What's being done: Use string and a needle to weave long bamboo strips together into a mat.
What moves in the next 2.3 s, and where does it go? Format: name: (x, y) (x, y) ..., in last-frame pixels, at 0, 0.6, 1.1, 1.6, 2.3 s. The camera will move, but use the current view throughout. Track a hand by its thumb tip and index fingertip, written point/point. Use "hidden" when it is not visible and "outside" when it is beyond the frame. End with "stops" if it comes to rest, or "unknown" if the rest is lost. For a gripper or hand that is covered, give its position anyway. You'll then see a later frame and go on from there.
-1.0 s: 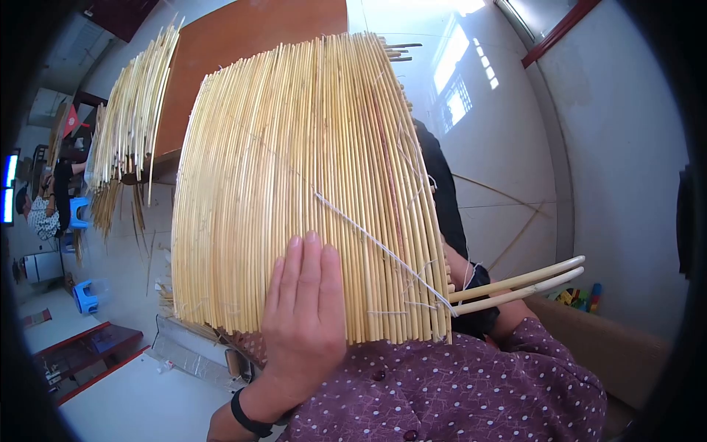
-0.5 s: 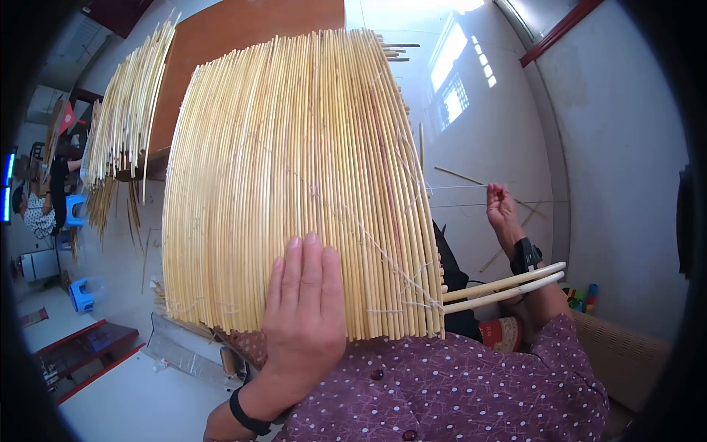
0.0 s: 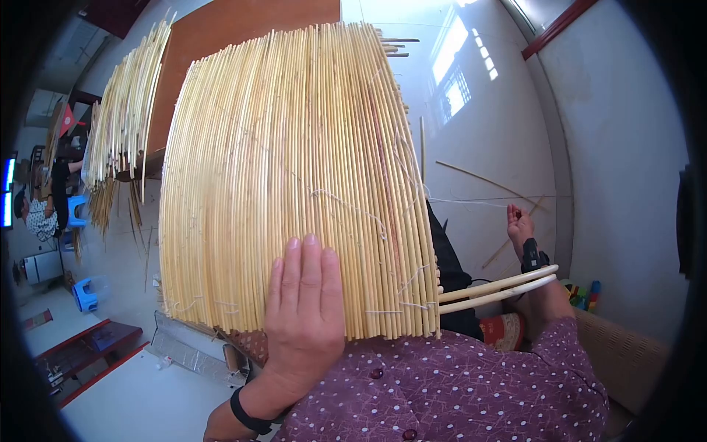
thin white string: (431, 200) (424, 199) (408, 198) (410, 201) (420, 201)
left hand: (328, 287)/(324, 253) (317, 188)/(312, 182) (302, 147)/(284, 162) (187, 20)/(177, 50) outside
right hand: (522, 207)/(517, 207) (512, 198)/(509, 201) (519, 206)/(513, 206) (540, 219)/(538, 219) (540, 228)/(536, 227)

